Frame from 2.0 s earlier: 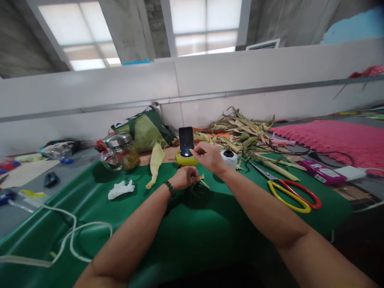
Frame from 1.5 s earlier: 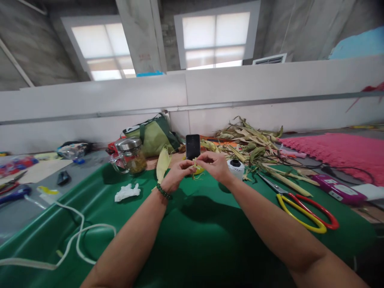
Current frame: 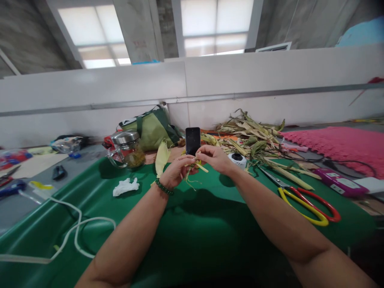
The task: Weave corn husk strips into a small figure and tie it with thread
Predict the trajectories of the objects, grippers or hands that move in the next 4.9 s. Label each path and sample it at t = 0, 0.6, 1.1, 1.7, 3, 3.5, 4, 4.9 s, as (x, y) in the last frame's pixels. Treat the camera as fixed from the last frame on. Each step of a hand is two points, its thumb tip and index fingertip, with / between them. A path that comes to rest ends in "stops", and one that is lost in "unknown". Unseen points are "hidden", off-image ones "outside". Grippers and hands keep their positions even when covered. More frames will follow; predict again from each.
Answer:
small corn husk figure: (194, 164) (194, 160) (194, 163) (185, 156) (195, 163) (194, 162) (191, 159) (194, 162)
left hand: (198, 161)/(197, 160) (197, 157)/(197, 156) (196, 161)/(195, 160) (187, 153)/(186, 152) (196, 161)/(194, 160) (196, 160)/(194, 160) (192, 156)/(192, 157) (196, 159)/(195, 161)
right hand: (195, 156)/(196, 157) (197, 156)/(196, 157) (194, 159)/(195, 154) (222, 135)/(221, 138) (225, 161)/(222, 161) (220, 160)/(220, 160) (247, 119)/(243, 117) (228, 160)/(238, 152)

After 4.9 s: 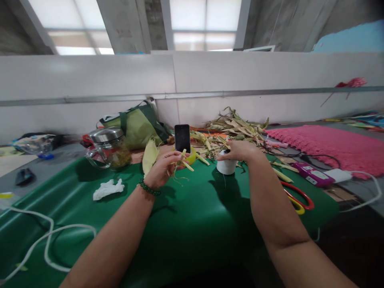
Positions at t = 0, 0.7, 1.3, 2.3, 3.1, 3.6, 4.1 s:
small corn husk figure: (182, 160) (185, 163) (179, 161) (184, 162) (188, 167) (180, 161) (186, 170)
white thread spool: (226, 163) (205, 147) (232, 164) (234, 159) stops
left hand: (185, 157)/(184, 159) (186, 160)/(185, 160) (182, 158)/(180, 158) (186, 160)/(185, 160) (190, 164)/(188, 162) (183, 159)/(180, 158) (190, 169)/(189, 169)
right hand: (217, 157)/(226, 149) (214, 154)/(204, 128) (221, 165)/(213, 150) (192, 155)/(188, 158) (185, 159)/(185, 161) (186, 163)/(184, 164) unknown

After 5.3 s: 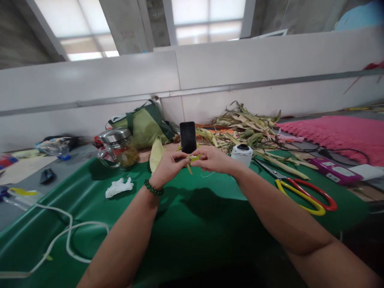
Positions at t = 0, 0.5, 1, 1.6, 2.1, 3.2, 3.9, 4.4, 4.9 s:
left hand: (192, 160)/(192, 161) (194, 160)/(195, 161) (193, 157)/(194, 158) (193, 160)/(194, 161) (189, 154)/(189, 154) (189, 161)/(194, 163) (190, 163)/(192, 166) (192, 158)/(194, 160) (195, 164)/(194, 170)
right hand: (190, 162)/(190, 159) (191, 159)/(192, 160) (194, 153)/(193, 155) (195, 159)/(192, 163) (192, 156)/(192, 161) (192, 158)/(191, 162) stops

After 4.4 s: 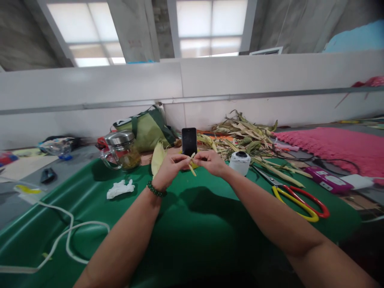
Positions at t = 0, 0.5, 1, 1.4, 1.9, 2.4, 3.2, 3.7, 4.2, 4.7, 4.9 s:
small corn husk figure: (191, 163) (194, 171) (193, 162) (192, 157) (195, 160) (195, 161) (204, 173) (205, 170) (200, 171) (198, 176) (198, 183)
left hand: (194, 161)/(196, 163) (196, 168)/(196, 173) (197, 161)/(198, 162) (195, 154)/(195, 155) (198, 158)/(197, 155) (195, 157)/(197, 156) (199, 164)/(201, 167) (200, 159)/(201, 167) (202, 164)/(198, 164) (198, 172)/(199, 172) (201, 176)/(200, 178)
right hand: (194, 162)/(194, 165) (194, 163)/(194, 166) (194, 158)/(195, 163) (192, 160)/(196, 160) (196, 158)/(198, 162) (196, 159)/(196, 163) (204, 164)/(207, 167) (204, 159)/(207, 164) (200, 163)/(201, 167) (202, 171)/(205, 175) (202, 171)/(201, 174)

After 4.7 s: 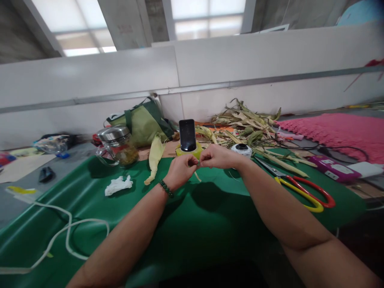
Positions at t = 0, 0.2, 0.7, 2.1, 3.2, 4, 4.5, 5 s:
small corn husk figure: (196, 170) (196, 178) (192, 176) (206, 183) (210, 188) (212, 186) (212, 187) (217, 187)
left hand: (196, 167)/(197, 167) (200, 170)/(198, 172) (198, 167)/(194, 167) (212, 172)/(205, 171) (218, 176)/(208, 174) (209, 178)/(212, 179) (209, 177)/(212, 181) (211, 177)/(210, 177)

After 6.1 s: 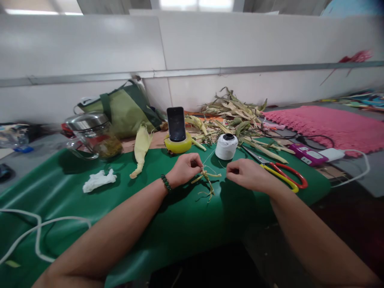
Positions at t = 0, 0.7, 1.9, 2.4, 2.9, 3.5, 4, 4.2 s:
left hand: (202, 169)/(201, 169) (205, 176)/(202, 175) (204, 152)/(198, 159) (209, 159)/(201, 164) (211, 176)/(204, 172) (209, 168)/(203, 168) (206, 165)/(201, 164) (204, 163)/(199, 159)
right hand: (226, 174)/(230, 179) (212, 173)/(213, 177) (215, 172)/(217, 177) (213, 165)/(218, 171) (201, 164)/(203, 170) (209, 169)/(205, 169) (205, 170)/(203, 165) (200, 168)/(199, 166)

